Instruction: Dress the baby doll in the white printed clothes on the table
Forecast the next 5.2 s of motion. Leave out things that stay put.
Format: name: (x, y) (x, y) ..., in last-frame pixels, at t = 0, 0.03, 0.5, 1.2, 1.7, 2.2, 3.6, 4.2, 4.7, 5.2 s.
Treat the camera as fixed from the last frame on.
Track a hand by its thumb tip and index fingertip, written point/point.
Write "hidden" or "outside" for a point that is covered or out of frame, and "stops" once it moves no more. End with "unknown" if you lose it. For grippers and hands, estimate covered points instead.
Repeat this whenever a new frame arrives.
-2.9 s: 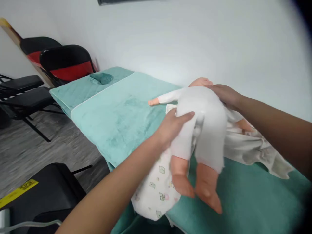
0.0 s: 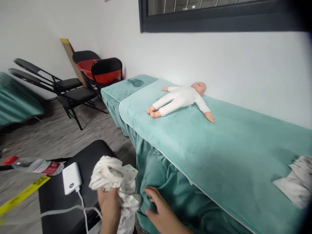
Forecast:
bundle of white baby clothes with green and pink print: (115, 182) (112, 182) (87, 176) (99, 159) stops
left hand: (119, 178)/(112, 171) (116, 179)/(108, 173) (109, 177)/(94, 173) (158, 134)/(150, 125) (171, 109)/(162, 106) (176, 115)/(168, 111) (167, 120)/(159, 112) stops
right hand: (150, 212)/(143, 190) (152, 212)/(146, 191) (176, 212)/(174, 200) (205, 189)/(199, 183) (194, 104)/(193, 100) (190, 96)/(190, 92) (192, 99)/(191, 100) (192, 97)/(193, 94) (193, 97)/(193, 94) (189, 102)/(187, 95)

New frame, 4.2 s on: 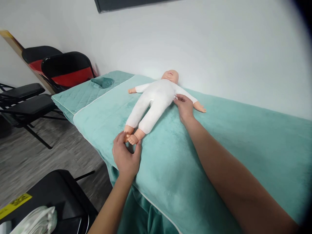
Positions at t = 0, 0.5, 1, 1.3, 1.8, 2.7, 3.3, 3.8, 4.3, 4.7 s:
left hand: (138, 141)/(125, 132) (138, 141)/(126, 133) (138, 142)/(126, 133) (137, 142)/(126, 133) (136, 178)/(123, 162) outside outside unknown
right hand: (174, 99)/(174, 95) (175, 99)/(175, 95) (171, 105)/(168, 96) (176, 107)/(172, 96) (255, 211)/(242, 183) outside unknown

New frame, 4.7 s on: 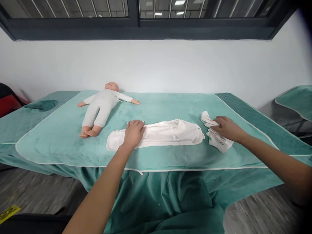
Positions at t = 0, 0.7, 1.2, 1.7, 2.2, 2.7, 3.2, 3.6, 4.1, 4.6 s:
white baby wrap shirt with teal print: (161, 134) (157, 132) (159, 117) (161, 121) (156, 125) (154, 121) stops
left hand: (144, 127)/(146, 126) (131, 119)/(136, 111) (114, 106)/(117, 101) (127, 109)/(124, 110) (138, 114)/(138, 111) (145, 113)/(144, 109) (148, 110)/(145, 107) (148, 112)/(144, 109) (151, 116)/(147, 112) (151, 116)/(147, 112)
right hand: (211, 125)/(211, 121) (169, 107)/(166, 102) (192, 101)/(187, 97) (198, 105)/(194, 102) (171, 113)/(168, 108) (161, 113)/(159, 106) (160, 110)/(160, 104) (160, 111)/(160, 106) (162, 111)/(161, 106) (159, 110)/(161, 107)

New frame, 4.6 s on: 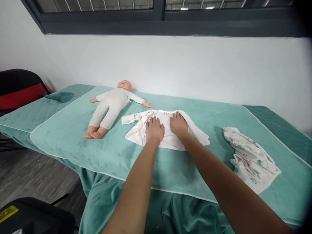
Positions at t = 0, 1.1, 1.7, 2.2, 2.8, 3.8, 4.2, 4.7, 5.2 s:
right hand: (172, 118)/(174, 114) (172, 118)/(172, 109) (171, 131)/(171, 124) (198, 127)/(202, 127) (212, 111)/(212, 111) (208, 117)/(211, 114) (213, 116)/(214, 112) (210, 120)/(209, 113) (209, 120)/(206, 116)

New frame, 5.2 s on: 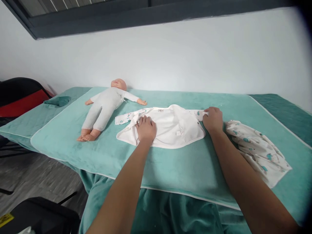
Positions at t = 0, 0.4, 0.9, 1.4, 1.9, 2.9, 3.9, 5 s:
white baby wrap shirt with teal print: (166, 127) (166, 128) (163, 131) (166, 130) (158, 131) (158, 133) (160, 133) (167, 132)
left hand: (151, 122)/(151, 118) (151, 122)/(151, 119) (154, 123)/(155, 121) (154, 129)/(156, 128) (182, 157)/(184, 150) (196, 169)/(196, 167) (127, 137)/(127, 128) (123, 121)/(128, 115)
right hand: (207, 115)/(204, 110) (190, 118)/(191, 114) (157, 118)/(156, 112) (152, 118)/(155, 111) (150, 119)/(155, 111) (152, 119)/(153, 112) (146, 112)/(148, 114) (145, 113)/(146, 108)

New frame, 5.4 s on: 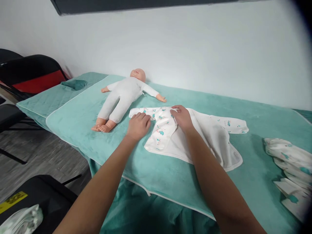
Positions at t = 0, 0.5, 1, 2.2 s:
left hand: (149, 119)/(150, 120) (161, 153)/(163, 143) (153, 146)/(155, 144) (142, 138)/(140, 136)
right hand: (172, 111)/(171, 109) (173, 111)/(171, 109) (172, 108)/(171, 106) (163, 118)/(159, 116)

